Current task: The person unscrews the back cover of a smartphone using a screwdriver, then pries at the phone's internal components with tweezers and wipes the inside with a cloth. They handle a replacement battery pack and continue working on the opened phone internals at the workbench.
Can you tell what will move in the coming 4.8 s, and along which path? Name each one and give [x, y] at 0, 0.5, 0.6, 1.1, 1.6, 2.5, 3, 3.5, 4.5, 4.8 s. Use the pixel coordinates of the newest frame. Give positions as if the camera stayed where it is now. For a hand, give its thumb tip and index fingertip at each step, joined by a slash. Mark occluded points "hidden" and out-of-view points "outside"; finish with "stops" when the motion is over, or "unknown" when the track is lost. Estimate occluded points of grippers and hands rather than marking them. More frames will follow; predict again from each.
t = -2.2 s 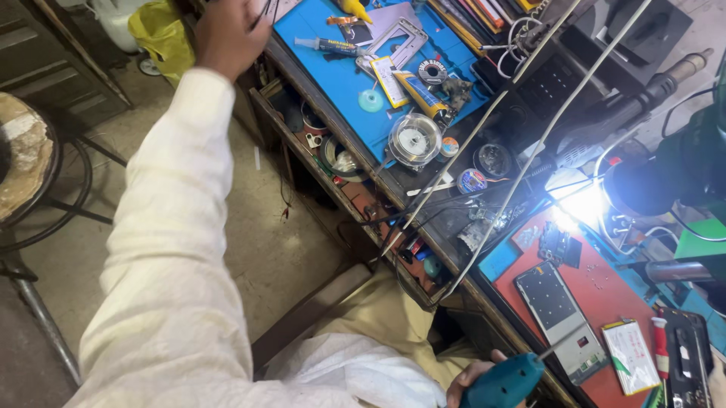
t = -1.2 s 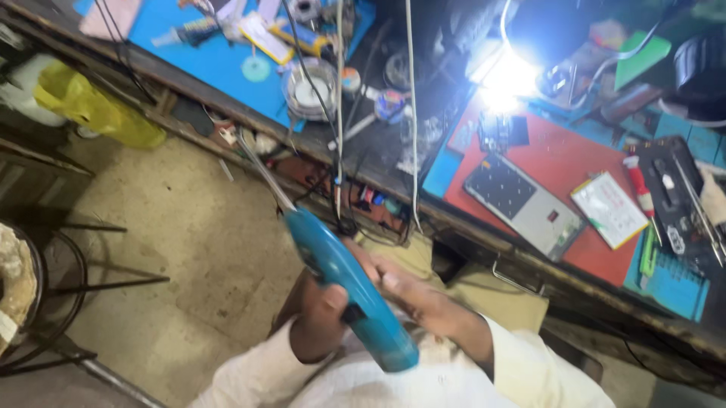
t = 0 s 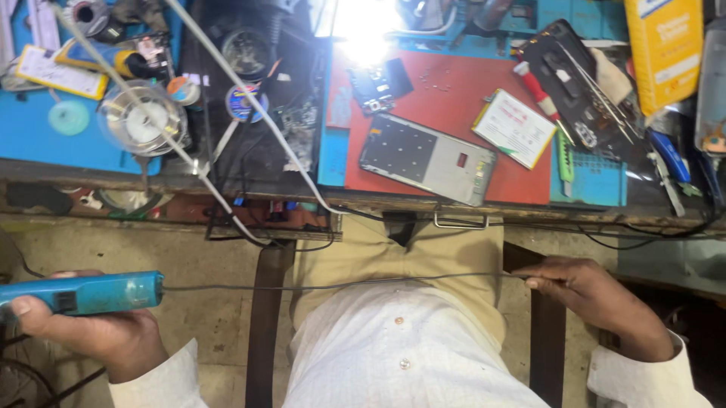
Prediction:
teal electric rotary tool with metal shaft: [62, 297] [145, 278] [216, 244] [268, 233] [285, 243] [525, 268] [548, 257] [552, 256] [461, 267] [459, 266]
grey and black smartphone frame: [428, 159] [428, 159] [428, 159] [428, 159] [428, 159] [420, 172] [361, 218] [419, 217] [419, 124] [426, 130]
thin black power cable with plug: [352, 283] [398, 243] [386, 257] [391, 250] [409, 250] [399, 266] [433, 266] [449, 285] [392, 260] [391, 261]
left hand: [34, 315]/[85, 289] [108, 301]/[163, 248] [178, 263]/[224, 222] [242, 236]/[281, 206] [272, 249]/[298, 221] [411, 211]/[446, 128] [341, 213]/[389, 174] [395, 202]/[411, 150] [375, 134]/[404, 97] [382, 140]/[409, 101]
right hand: [531, 288]/[515, 270] [521, 273]/[533, 244] [468, 274]/[473, 252] [396, 282]/[399, 267] [403, 294]/[403, 281] [533, 301]/[514, 253] [593, 246]/[534, 218] [589, 260]/[552, 226] [457, 285]/[457, 238] [453, 284]/[454, 237]

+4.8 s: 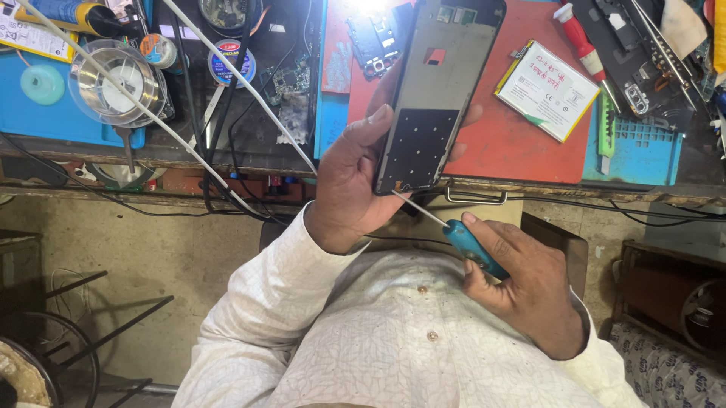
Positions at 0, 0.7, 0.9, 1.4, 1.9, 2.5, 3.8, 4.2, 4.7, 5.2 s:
teal electric rotary tool with metal shaft: [471, 245] [478, 270] [476, 262] [455, 266] [447, 255] [445, 243] [579, 218] [493, 240] [530, 232] [529, 225]
grey and black smartphone frame: [438, 93] [393, 105] [390, 104] [363, 107] [385, 126] [411, 130] [477, 130] [486, 106] [504, 144] [506, 173]
thin black power cable with plug: [397, 238] [397, 246] [397, 246] [248, 215] [241, 216] [241, 214] [461, 238] [417, 244] [430, 239] [433, 225]
left hand: [383, 109]/[418, 58] [325, 80]/[411, 48] [325, 94]/[402, 51] [287, 128]/[397, 87] [316, 154]/[413, 87] [347, 165]/[434, 82] [373, 103]/[424, 132] [388, 100]/[441, 112] [425, 105]/[480, 130] [455, 124]/[497, 167]
right hand: [463, 262]/[467, 214] [472, 288]/[472, 236] [471, 282]/[470, 229] [455, 286]/[452, 232] [448, 281]/[449, 220] [447, 272]/[446, 205] [560, 234]/[579, 176] [486, 260]/[493, 213] [531, 258]/[526, 208] [542, 249]/[520, 204]

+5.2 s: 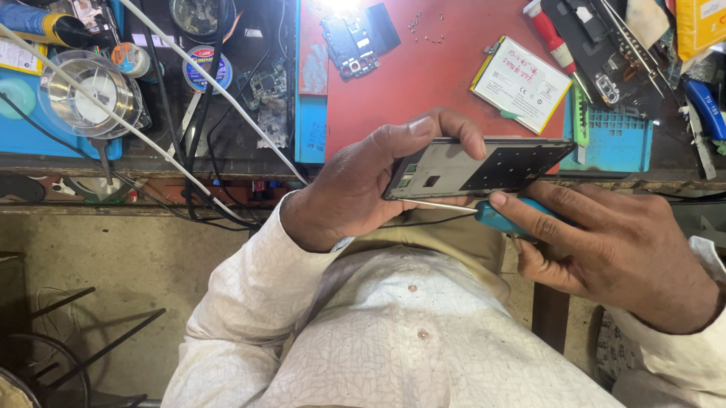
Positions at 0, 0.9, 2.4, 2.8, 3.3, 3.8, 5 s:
teal electric rotary tool with metal shaft: [507, 218] [500, 213] [560, 211] [573, 211] [568, 210] [600, 208] [534, 196]
grey and black smartphone frame: [476, 167] [475, 144] [477, 146] [474, 146] [485, 140] [469, 135] [476, 128]
thin black power cable with plug: [414, 223] [412, 227] [438, 214] [439, 213] [445, 210] [443, 213] [434, 197]
left hand: [422, 120]/[468, 161] [404, 97]/[455, 129] [411, 93]/[455, 135] [405, 100]/[446, 145] [408, 87]/[445, 136] [391, 79]/[429, 131] [414, 72]/[456, 117]
right hand: [522, 241]/[497, 197] [513, 238]/[489, 184] [577, 241]/[557, 189] [580, 243]/[560, 187] [582, 241]/[565, 183] [608, 237]/[588, 182] [545, 222]/[523, 169]

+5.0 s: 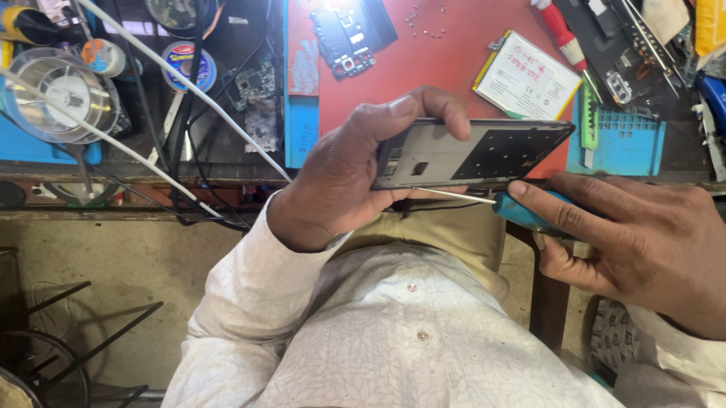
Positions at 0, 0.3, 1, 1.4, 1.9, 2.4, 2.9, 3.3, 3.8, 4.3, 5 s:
teal electric rotary tool with metal shaft: [528, 212] [511, 211] [460, 245] [446, 244] [454, 244] [454, 246] [442, 246] [458, 249] [500, 234] [519, 221] [493, 226]
grey and black smartphone frame: [467, 153] [477, 143] [436, 60] [439, 64] [407, 53] [413, 62] [445, 69] [432, 71] [447, 87] [476, 149] [478, 130]
thin black power cable with plug: [425, 210] [421, 209] [397, 227] [260, 234] [254, 231] [259, 233] [261, 235] [263, 235] [419, 221] [431, 211] [419, 212]
left hand: [400, 93]/[446, 139] [407, 99]/[456, 129] [299, 116]/[362, 114] [310, 123]/[372, 107] [284, 122]/[344, 79] [296, 136]/[352, 88] [347, 145]/[393, 52] [335, 142]/[399, 63] [329, 120]/[415, 76] [401, 150]/[483, 128] [380, 130]/[478, 106]
right hand: [538, 239]/[517, 185] [528, 237]/[494, 181] [461, 270]/[454, 211] [447, 267]/[441, 208] [456, 265]/[447, 205] [452, 269]/[446, 208] [447, 269]/[440, 209] [461, 273]/[449, 213] [503, 260]/[493, 199] [526, 248]/[506, 191] [506, 249]/[483, 199]

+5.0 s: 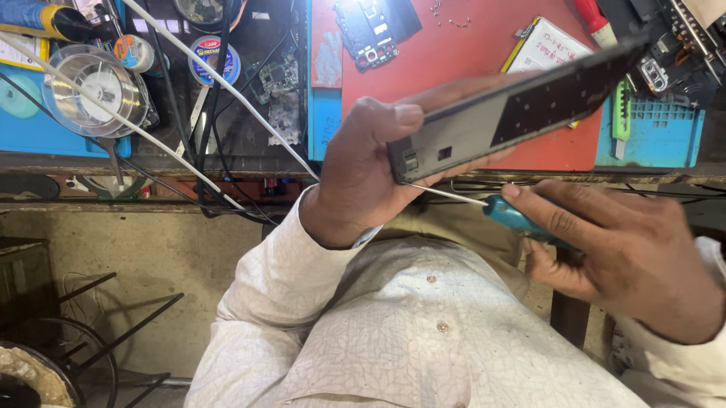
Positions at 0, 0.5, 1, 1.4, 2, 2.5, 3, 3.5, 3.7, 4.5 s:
teal electric rotary tool with metal shaft: [518, 218] [485, 235] [529, 230] [526, 238] [522, 237] [509, 244] [475, 260] [463, 262] [455, 256] [461, 235]
grey and black smartphone frame: [508, 117] [467, 61] [460, 71] [488, 94] [498, 97] [474, 83] [358, 68] [344, 85] [361, 97] [431, 110]
thin black power cable with plug: [442, 203] [427, 214] [456, 217] [452, 214] [445, 213] [430, 212] [273, 219] [277, 222] [279, 223] [289, 225]
left hand: [409, 117]/[508, 94] [357, 111]/[444, 42] [379, 94]/[463, 13] [426, 102]/[474, 2] [439, 97]/[488, 11] [406, 79]/[452, 18] [337, 130]/outside [275, 167]/[280, 50] [295, 162]/[357, 54] [383, 145]/[428, 43]
right hand: [531, 241]/[509, 190] [482, 255]/[482, 199] [529, 257]/[523, 199] [526, 260]/[522, 209] [526, 260]/[515, 211] [510, 269]/[498, 212] [477, 282]/[463, 228] [468, 283]/[451, 227] [461, 280]/[445, 223] [471, 265]/[452, 200]

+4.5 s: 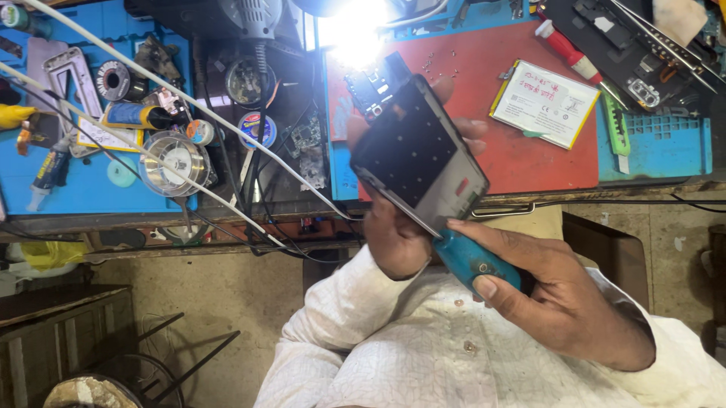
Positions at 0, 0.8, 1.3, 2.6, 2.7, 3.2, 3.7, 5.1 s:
teal electric rotary tool with metal shaft: [471, 260] [480, 273] [472, 278] [476, 281] [479, 279] [479, 274] [471, 277] [488, 279]
grey and black smartphone frame: [417, 156] [363, 144] [396, 157] [379, 160] [376, 158] [375, 156] [409, 167] [365, 154]
thin black power cable with plug: [318, 260] [300, 254] [316, 257] [308, 256] [306, 256] [303, 255] [315, 260] [300, 253]
left hand: [374, 190]/[415, 102] [325, 198]/[306, 112] [358, 206]/[364, 112] [345, 222]/[322, 138] [341, 222]/[312, 134] [336, 215]/[309, 133] [372, 213]/[381, 129] [331, 212]/[287, 147]
right hand: [482, 287]/[459, 228] [486, 298]/[466, 243] [482, 305]/[458, 246] [480, 306]/[460, 245] [484, 305]/[462, 244] [481, 302]/[459, 239] [479, 305]/[457, 238] [491, 304]/[473, 245]

